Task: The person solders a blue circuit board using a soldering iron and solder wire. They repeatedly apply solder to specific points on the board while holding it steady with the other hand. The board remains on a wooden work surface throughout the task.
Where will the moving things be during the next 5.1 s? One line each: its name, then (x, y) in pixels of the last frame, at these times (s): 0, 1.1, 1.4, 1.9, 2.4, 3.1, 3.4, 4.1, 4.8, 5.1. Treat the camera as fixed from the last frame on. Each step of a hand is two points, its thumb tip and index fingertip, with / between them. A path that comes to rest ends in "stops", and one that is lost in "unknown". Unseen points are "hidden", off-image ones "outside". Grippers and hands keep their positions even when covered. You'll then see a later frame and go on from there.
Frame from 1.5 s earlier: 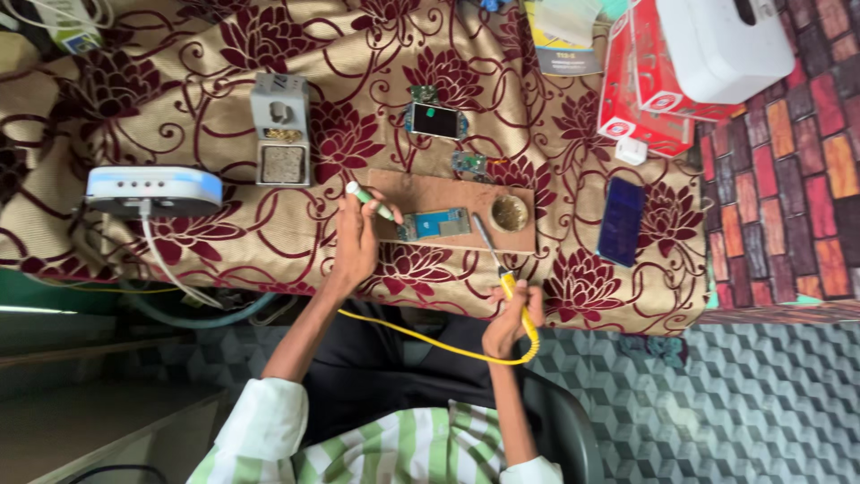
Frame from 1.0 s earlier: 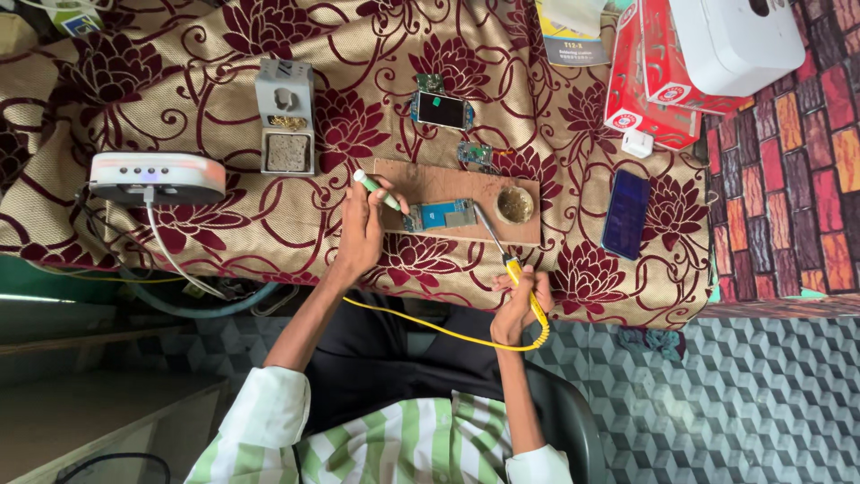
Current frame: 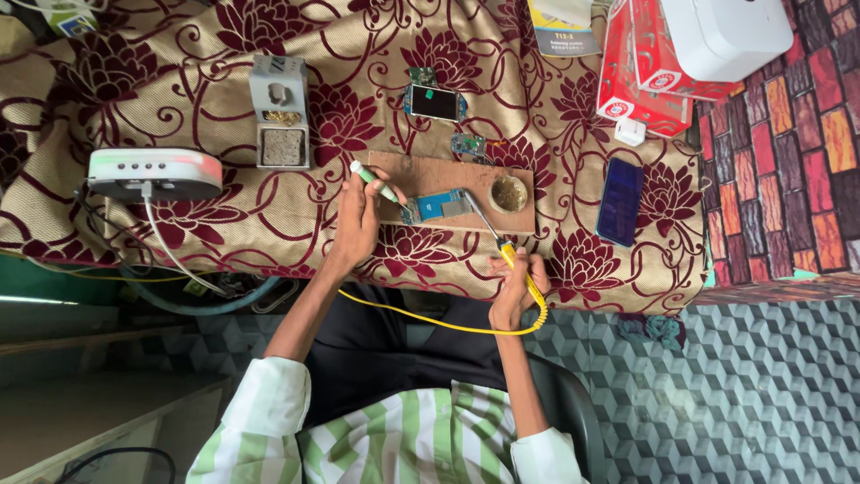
yellow soldering iron: (509, 255) (509, 280) (547, 276) (564, 256) (543, 247) (538, 240) (539, 240) (535, 237) (562, 238) (541, 235)
right hand: (522, 252)/(513, 263) (522, 285)/(514, 289) (542, 282)/(558, 270) (571, 261)/(571, 250) (571, 234)/(552, 248) (561, 239)/(552, 236) (566, 234)/(549, 238) (553, 230)/(543, 237) (592, 234)/(572, 250) (562, 225)/(547, 240)

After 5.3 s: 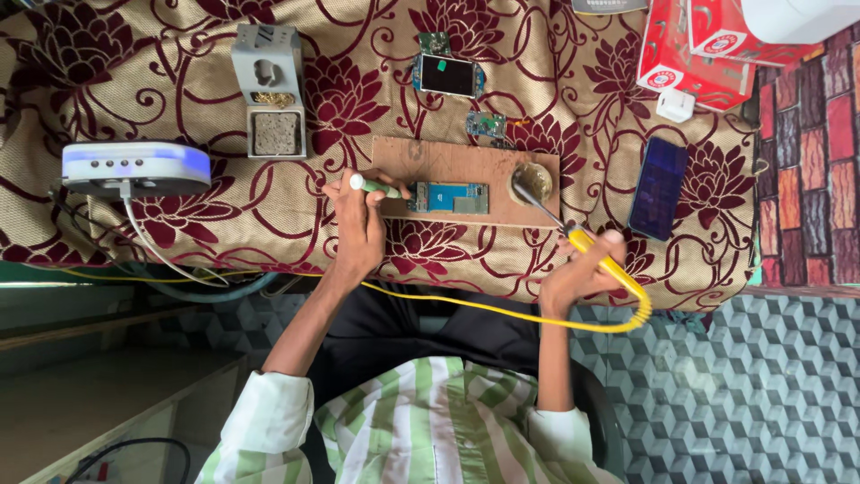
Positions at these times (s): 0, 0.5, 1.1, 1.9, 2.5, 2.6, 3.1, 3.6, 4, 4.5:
yellow soldering iron: (579, 239) (557, 251) (553, 246) (552, 248) (524, 246) (529, 246) (529, 247) (533, 244) (562, 243) (555, 245)
right hand: (613, 235)/(593, 240) (595, 247)/(563, 255) (589, 245)/(557, 255) (577, 247)/(560, 253) (541, 242)/(539, 269) (547, 237)/(547, 266) (546, 240)/(549, 270) (550, 242)/(552, 267) (587, 238)/(568, 248) (576, 245)/(572, 238)

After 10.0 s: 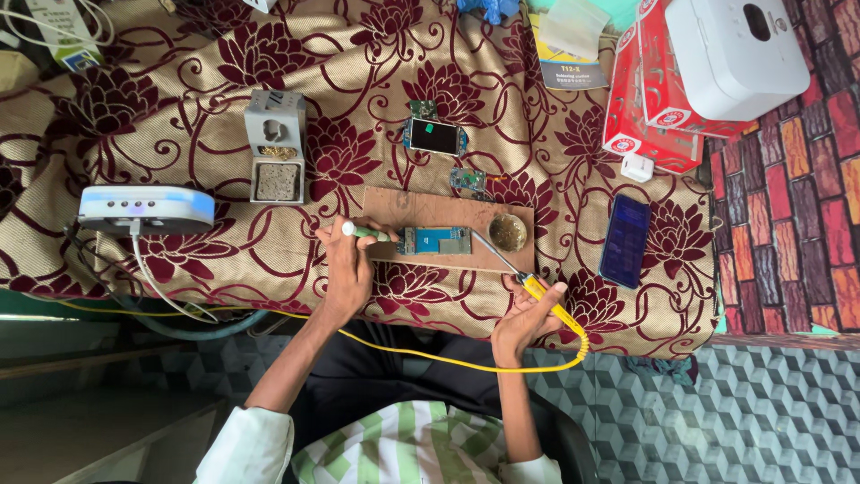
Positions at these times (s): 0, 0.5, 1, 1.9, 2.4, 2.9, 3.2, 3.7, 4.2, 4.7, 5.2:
yellow soldering iron: (533, 288) (530, 285) (530, 288) (531, 288) (533, 286) (569, 294) (563, 289) (550, 285) (581, 295) (502, 286) (496, 285)
right hand: (562, 287)/(538, 282) (558, 284)/(532, 279) (555, 285)/(542, 279) (555, 285)/(538, 280) (558, 284)/(538, 281) (602, 301)/(571, 294) (582, 296)/(568, 290) (561, 288)/(556, 281) (618, 309)/(576, 307) (532, 290)/(508, 280) (524, 280)/(501, 279)

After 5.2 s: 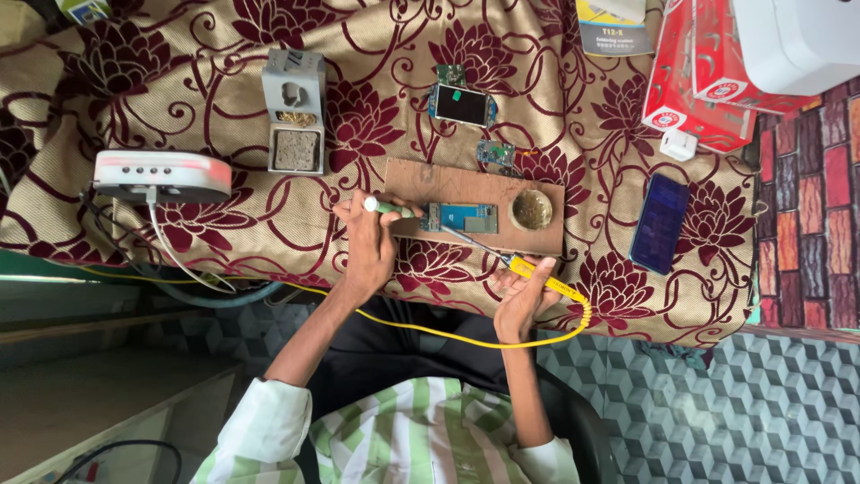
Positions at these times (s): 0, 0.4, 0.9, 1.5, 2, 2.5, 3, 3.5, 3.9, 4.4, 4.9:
yellow soldering iron: (521, 268) (519, 268) (525, 266) (527, 265) (523, 258) (515, 257) (544, 274) (536, 276) (537, 284) (529, 273) (521, 274)
right hand: (552, 263)/(527, 261) (547, 260)/(523, 263) (555, 257)/(534, 261) (555, 256)/(534, 260) (554, 246)/(530, 256) (542, 242)/(521, 255) (558, 282)/(553, 265) (543, 281)/(539, 271) (541, 286)/(538, 281) (533, 263)/(535, 272) (522, 264)/(526, 278)

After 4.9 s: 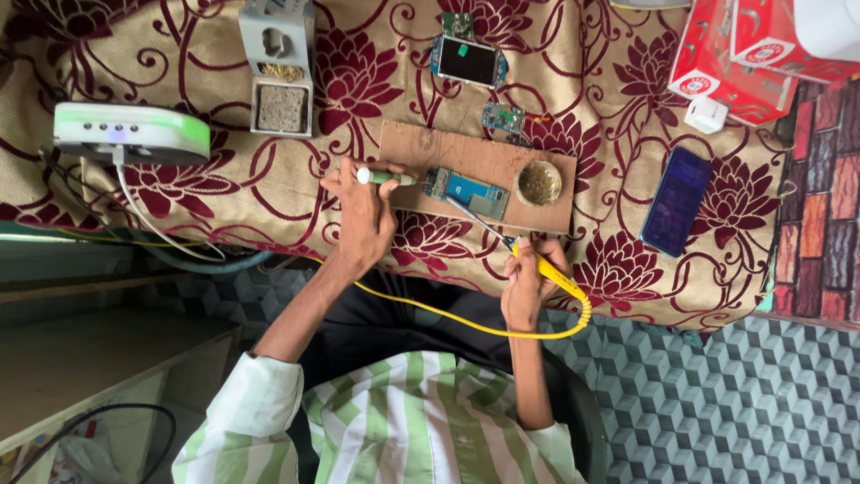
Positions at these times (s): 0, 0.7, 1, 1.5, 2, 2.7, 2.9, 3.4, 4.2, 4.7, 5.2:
right hand: (526, 242)/(529, 258) (522, 240)/(527, 258) (522, 237)/(525, 255) (525, 231)/(525, 252) (537, 229)/(534, 247) (526, 229)/(525, 252) (524, 228)/(526, 255) (547, 239)/(550, 257) (528, 232)/(531, 254) (525, 230)/(528, 249) (537, 233)/(541, 251)

